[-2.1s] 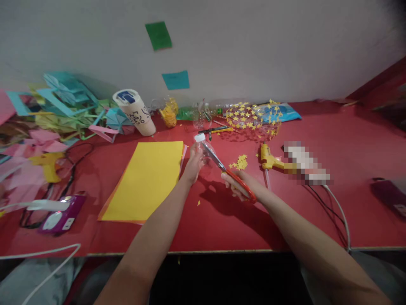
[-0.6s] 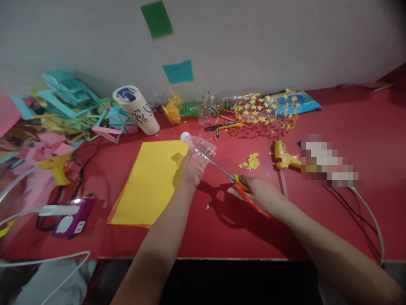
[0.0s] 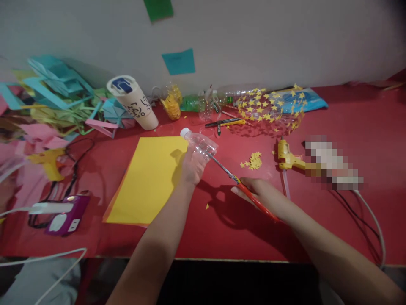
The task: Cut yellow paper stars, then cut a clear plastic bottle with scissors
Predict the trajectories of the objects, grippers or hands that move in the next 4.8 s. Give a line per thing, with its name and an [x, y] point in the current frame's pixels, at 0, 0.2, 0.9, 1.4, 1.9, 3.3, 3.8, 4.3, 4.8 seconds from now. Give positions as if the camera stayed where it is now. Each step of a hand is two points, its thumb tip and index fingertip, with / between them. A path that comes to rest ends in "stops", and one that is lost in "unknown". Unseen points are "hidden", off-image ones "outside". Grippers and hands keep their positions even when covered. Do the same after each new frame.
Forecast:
clear plastic bottle top with white cap: [200, 142] [199, 142] [200, 142] [205, 144] [204, 146] [212, 150] [214, 151] [198, 146] [191, 143]
red-handled scissors: [239, 183] [238, 183] [238, 184] [236, 182] [234, 183] [234, 174] [236, 175] [233, 177] [235, 180]
left hand: [191, 139]/[199, 133] [192, 138]/[199, 131] [193, 138]/[198, 133] [198, 141]/[201, 135] [196, 141]/[202, 138] [204, 149]/[200, 141] [208, 152]/[203, 142] [186, 139]/[198, 139] [183, 140]/[190, 139]
right hand: [227, 188]/[247, 196] [226, 188]/[247, 195] [225, 187]/[246, 196] [223, 186]/[243, 195] [222, 186]/[241, 196] [222, 177]/[238, 188] [223, 181]/[242, 188] [222, 183]/[242, 189] [221, 186]/[244, 191]

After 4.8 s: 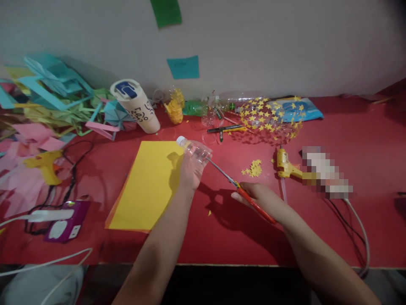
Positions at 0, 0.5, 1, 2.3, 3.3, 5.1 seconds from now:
clear plastic bottle top with white cap: [195, 150] [199, 150] [200, 150] [200, 150] [205, 151] [214, 156]
left hand: [187, 147]/[195, 146] [193, 147]/[198, 146] [193, 147]/[198, 144] [194, 147]/[198, 146] [195, 147]/[203, 144] [206, 154]/[202, 145]

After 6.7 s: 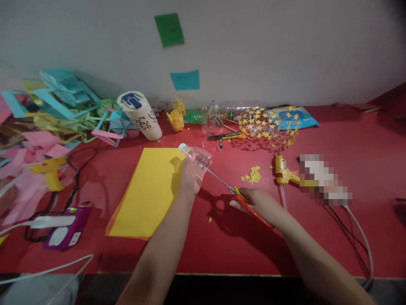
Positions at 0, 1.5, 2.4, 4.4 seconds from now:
clear plastic bottle top with white cap: [196, 158] [201, 157] [206, 157] [218, 165]
left hand: [188, 154]/[196, 152] [194, 154]/[198, 151] [196, 153]/[202, 149] [213, 164]/[208, 153]

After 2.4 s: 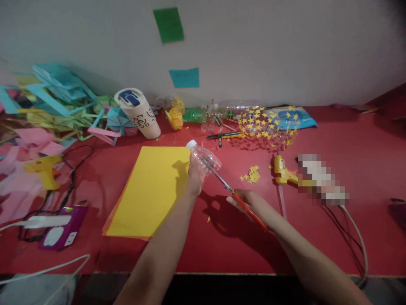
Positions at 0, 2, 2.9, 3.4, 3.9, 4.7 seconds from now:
clear plastic bottle top with white cap: [205, 157] [217, 164] [211, 160] [193, 155] [198, 156] [201, 156]
left hand: [195, 153]/[201, 148] [212, 164]/[207, 153] [207, 157]/[204, 150] [185, 152]/[192, 149] [191, 153]/[197, 151] [194, 153]/[197, 145]

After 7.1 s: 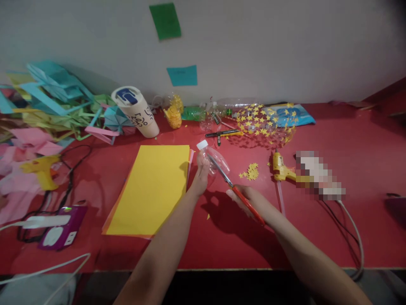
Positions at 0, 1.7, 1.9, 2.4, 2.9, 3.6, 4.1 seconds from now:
clear plastic bottle top with white cap: [213, 159] [205, 155] [191, 153] [196, 153] [198, 154] [204, 154] [206, 155]
left hand: [206, 159]/[199, 149] [199, 151]/[202, 149] [182, 148]/[191, 147] [186, 150]/[197, 149] [188, 148]/[198, 147] [193, 149]/[198, 144] [193, 150]/[203, 147]

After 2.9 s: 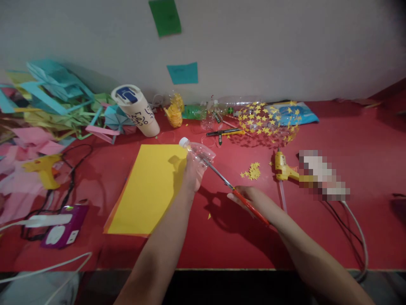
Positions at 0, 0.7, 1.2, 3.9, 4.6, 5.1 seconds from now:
clear plastic bottle top with white cap: [199, 153] [205, 153] [207, 154] [206, 157] [197, 152] [197, 152]

